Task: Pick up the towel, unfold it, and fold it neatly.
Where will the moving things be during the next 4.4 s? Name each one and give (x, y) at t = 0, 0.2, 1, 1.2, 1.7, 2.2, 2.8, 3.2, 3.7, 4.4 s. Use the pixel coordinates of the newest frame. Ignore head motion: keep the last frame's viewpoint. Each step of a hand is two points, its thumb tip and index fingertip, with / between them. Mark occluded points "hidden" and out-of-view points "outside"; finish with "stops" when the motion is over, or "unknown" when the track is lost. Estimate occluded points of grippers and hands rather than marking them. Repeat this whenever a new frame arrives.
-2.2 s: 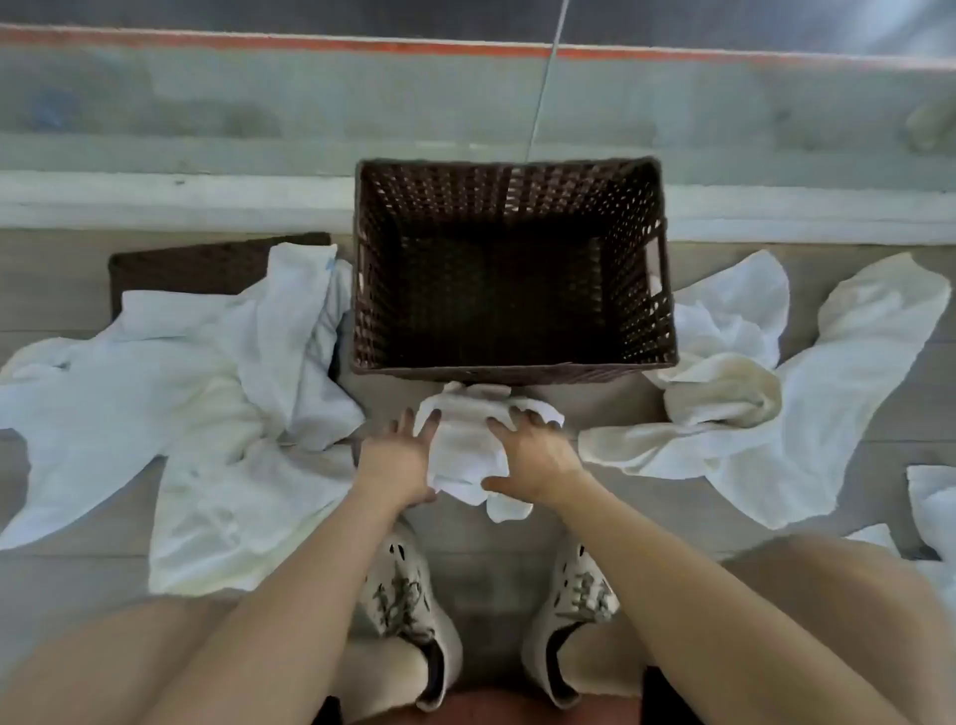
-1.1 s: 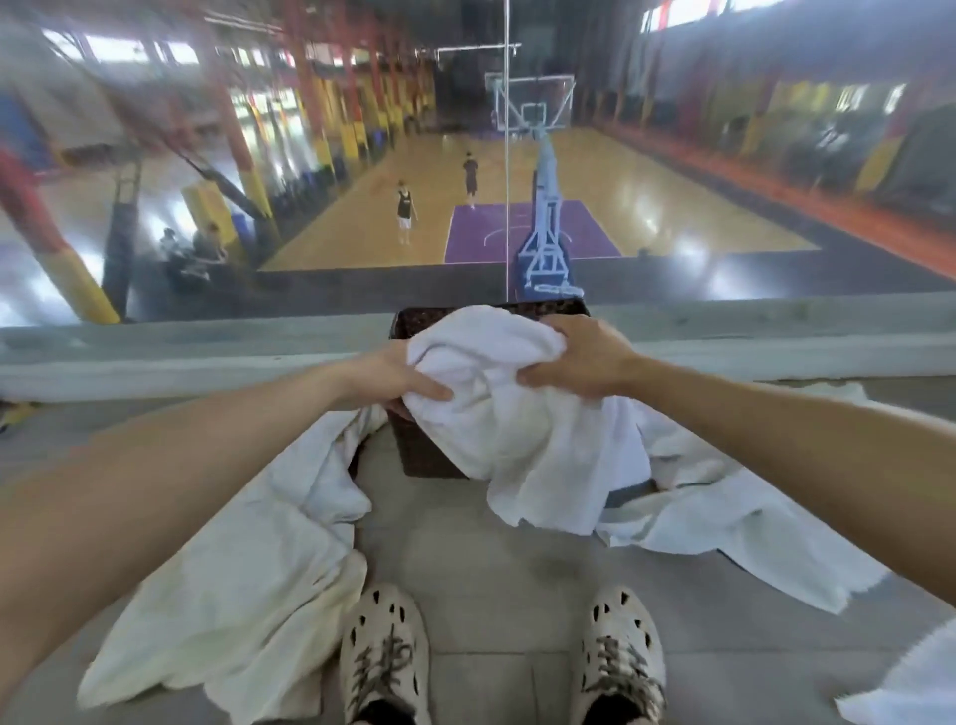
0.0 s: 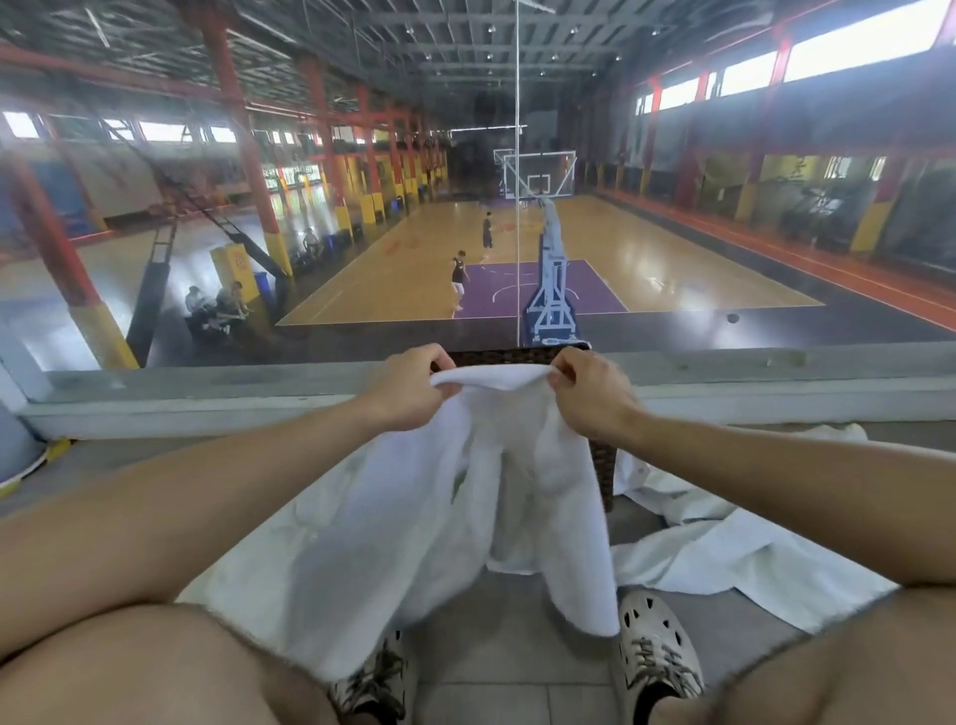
white towel: (471, 486) (466, 456) (483, 511) (466, 530) (496, 541) (515, 495) (458, 512) (473, 516) (490, 500) (496, 465)
left hand: (457, 384)/(450, 382) (446, 339)/(436, 373) (410, 338)/(380, 379) (414, 348)/(378, 380) (425, 408)/(472, 405) (446, 424)/(433, 430) (469, 382)/(467, 386) (430, 418)/(440, 407) (439, 380)/(416, 379) (410, 307)/(397, 297)
right hand: (556, 370)/(554, 384) (532, 360)/(546, 363) (582, 441)/(567, 433) (520, 480)/(530, 469) (514, 365)/(534, 370) (578, 323)/(599, 342) (487, 435)/(508, 405) (511, 404)/(533, 419) (549, 422)/(581, 420) (608, 368)/(633, 358)

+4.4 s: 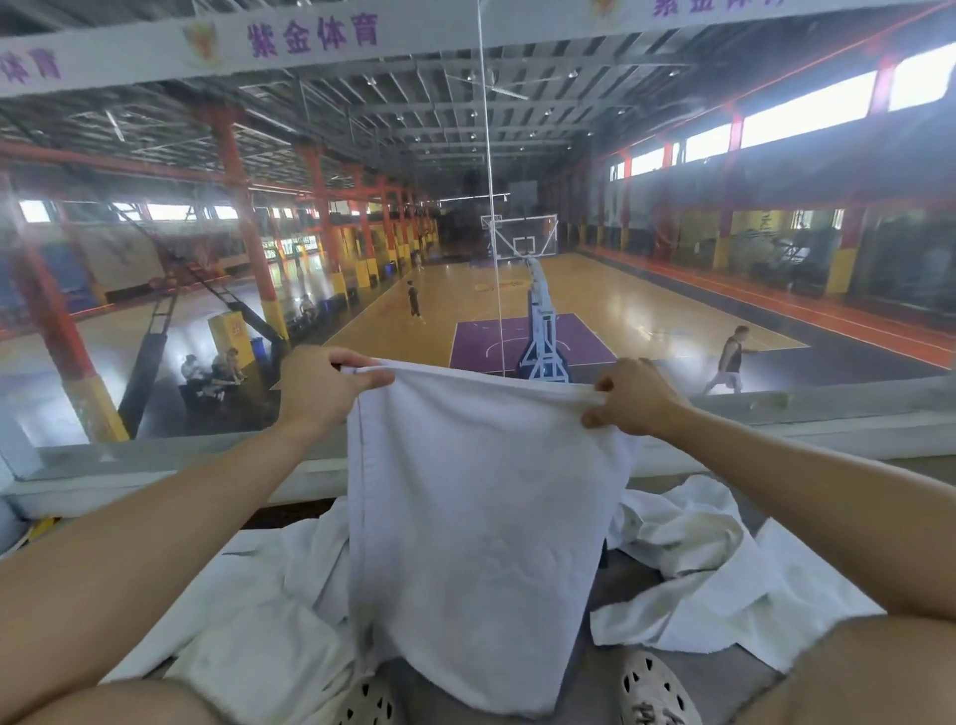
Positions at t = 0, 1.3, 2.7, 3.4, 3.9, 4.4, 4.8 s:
white towel: (478, 523) (495, 510) (484, 548) (512, 634) (518, 650) (515, 693) outside
left hand: (392, 373)/(380, 364) (371, 395)/(381, 394) (363, 415)/(367, 411) (401, 453)/(402, 452) (402, 572)/(405, 572) outside (427, 631)/(435, 635)
right hand: (582, 422)/(604, 411) (606, 375)/(620, 375) (607, 428)/(626, 434) (612, 451)/(631, 454) (628, 576)/(635, 579) outside (601, 652)/(602, 633)

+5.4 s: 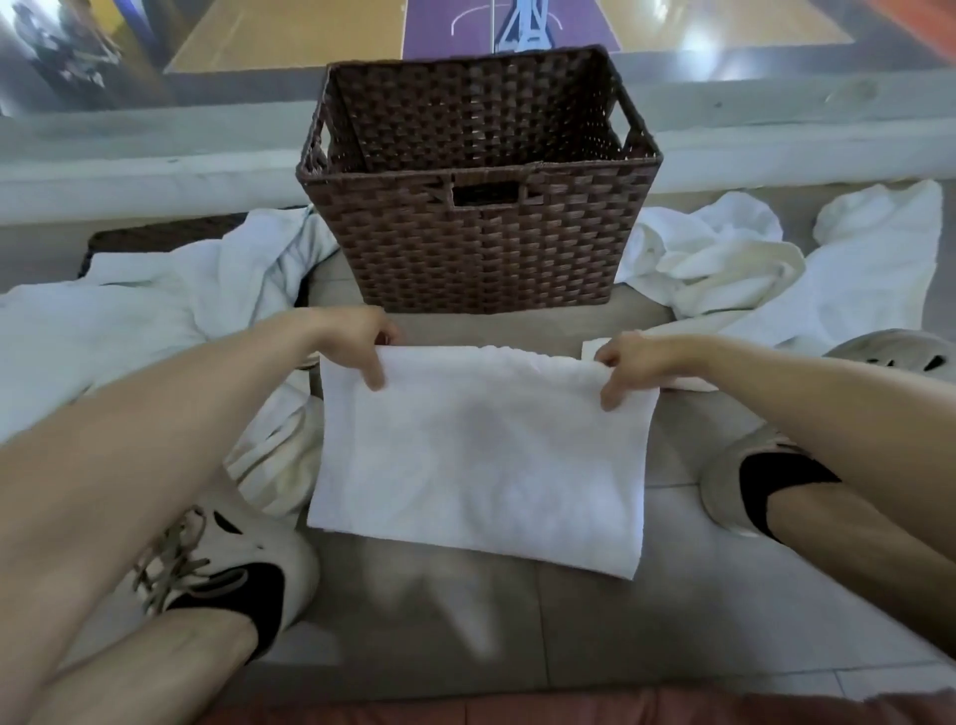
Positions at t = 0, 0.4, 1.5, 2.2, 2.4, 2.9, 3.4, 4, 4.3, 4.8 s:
white towel: (485, 451) (484, 290) (492, 446) (529, 454) (544, 455) (541, 448) (554, 366) (487, 424) (536, 390) (468, 158)
left hand: (378, 384)/(389, 363) (327, 345)/(336, 321) (394, 447)/(377, 455) (504, 441)/(497, 427) (518, 496)/(522, 457) (512, 554)/(523, 485) (504, 394)/(487, 345) (462, 316)/(506, 282) (502, 304)/(481, 239) outside
right hand: (604, 407)/(608, 386) (638, 327)/(629, 286) (520, 480)/(533, 420) (550, 408)/(552, 403) (569, 419)/(571, 408) (609, 545)/(585, 499) (602, 384)/(609, 327) (530, 380)/(564, 363) (540, 296)/(627, 294) outside

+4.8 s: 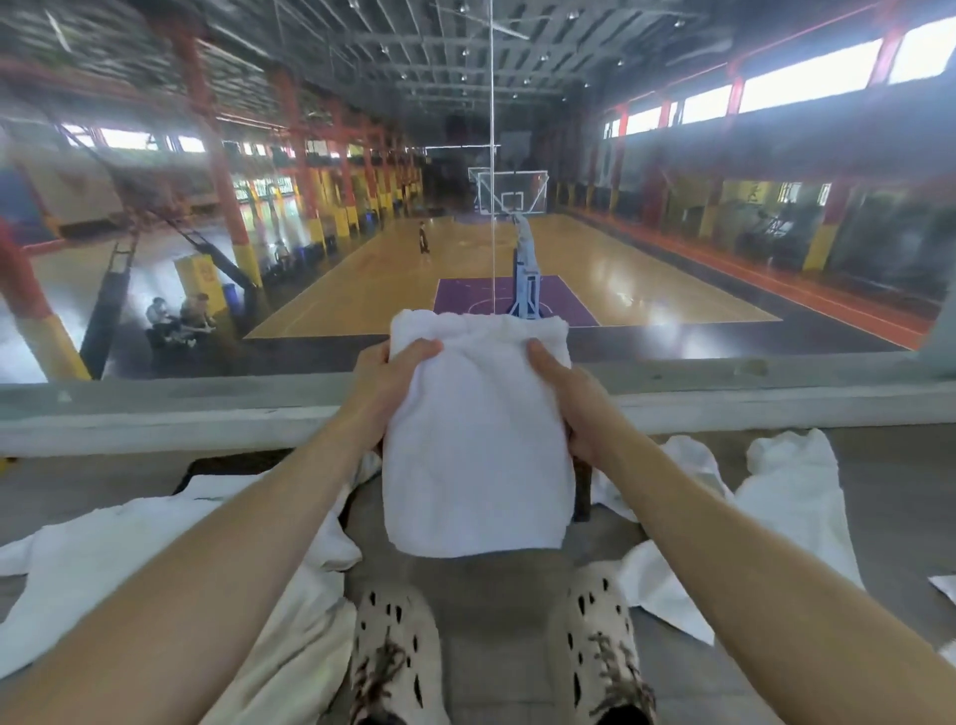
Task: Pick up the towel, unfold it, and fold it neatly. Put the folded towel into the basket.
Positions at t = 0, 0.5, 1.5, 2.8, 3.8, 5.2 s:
white towel: (478, 433) (454, 312) (450, 477) (460, 417) hidden hidden
off-white stained towel: (657, 561) (657, 561) hidden (671, 534) (508, 488) (488, 551)
left hand: (442, 342)/(434, 349) (431, 317)/(430, 306) (426, 481)/(444, 431) (533, 444)/(550, 422) (491, 294)/(492, 305) (443, 404)/(441, 400)
right hand: (530, 340)/(514, 363) (484, 263)/(478, 279) (470, 442)/(491, 440) (630, 573)/(633, 552) (497, 508)/(510, 475) (583, 457)/(533, 425)

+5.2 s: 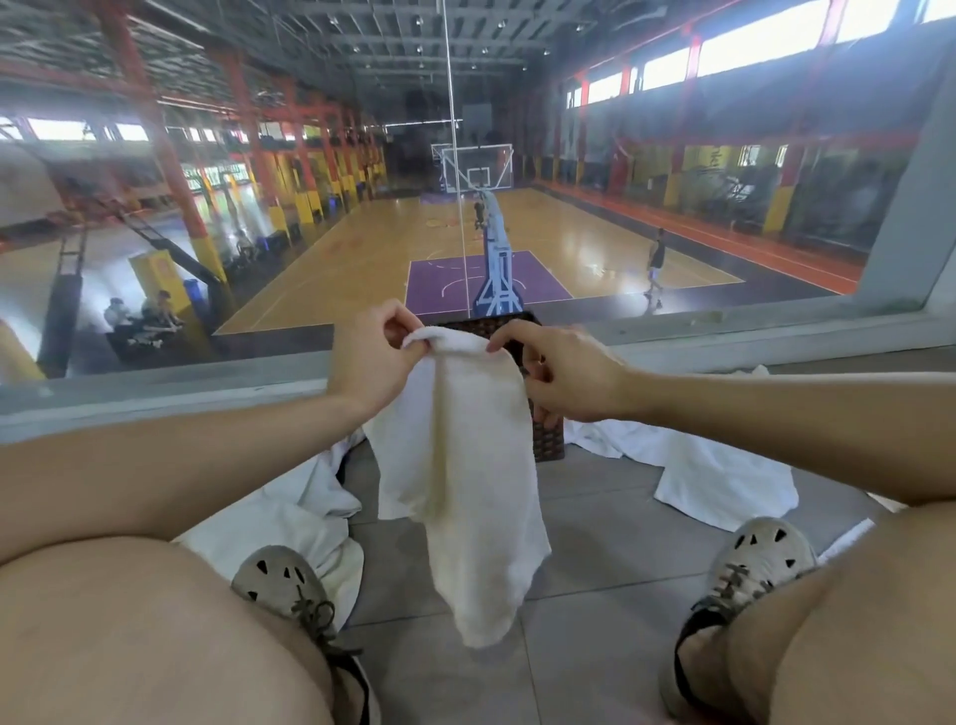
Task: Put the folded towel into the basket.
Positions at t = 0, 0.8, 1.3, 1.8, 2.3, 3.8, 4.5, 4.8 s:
off-white stained towel: (471, 463) (496, 533) (444, 523) (490, 527) (511, 480) (433, 459) (512, 456) (471, 450)
left hand: (423, 342)/(421, 337) (460, 400)/(439, 385) (457, 382)/(465, 380) (450, 393)/(442, 379) (484, 394)/(475, 385) (481, 358)/(476, 368) (418, 401)/(402, 417) (419, 383)/(405, 386)
right hand: (542, 373)/(500, 351) (490, 434)/(518, 427) (527, 401)/(469, 426) (489, 415)/(502, 411) (493, 326)/(528, 344) (502, 429)/(512, 414) (533, 338)/(535, 347) (561, 346)/(567, 355)

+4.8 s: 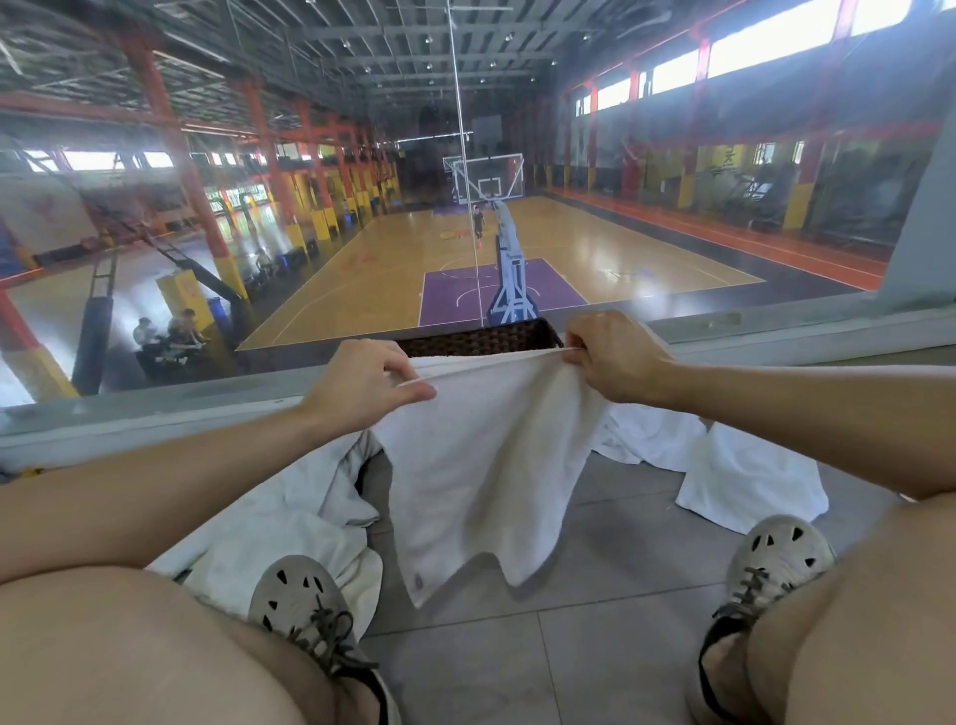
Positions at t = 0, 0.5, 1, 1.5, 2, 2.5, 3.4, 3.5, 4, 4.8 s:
off-white stained towel: (485, 456) (492, 472) (521, 463) (511, 458) (516, 473) (509, 467) (532, 462) (537, 467) (548, 476) (478, 500)
left hand: (432, 390)/(418, 394) (422, 361)/(396, 370) (416, 392)/(415, 384) (411, 361)/(403, 361) (405, 390)/(409, 383) (403, 365)/(398, 351) (415, 429)/(416, 409) (409, 433)/(415, 417) (424, 442)/(431, 429) (382, 353)/(394, 351)
right hand: (573, 351)/(579, 359) (587, 360)/(593, 364) (609, 341)/(606, 344) (609, 346)/(610, 351) (609, 345)/(595, 341) (606, 362)/(593, 340) (602, 346)/(590, 337) (599, 345)/(590, 341) (595, 339)/(586, 342) (567, 427)/(512, 430)

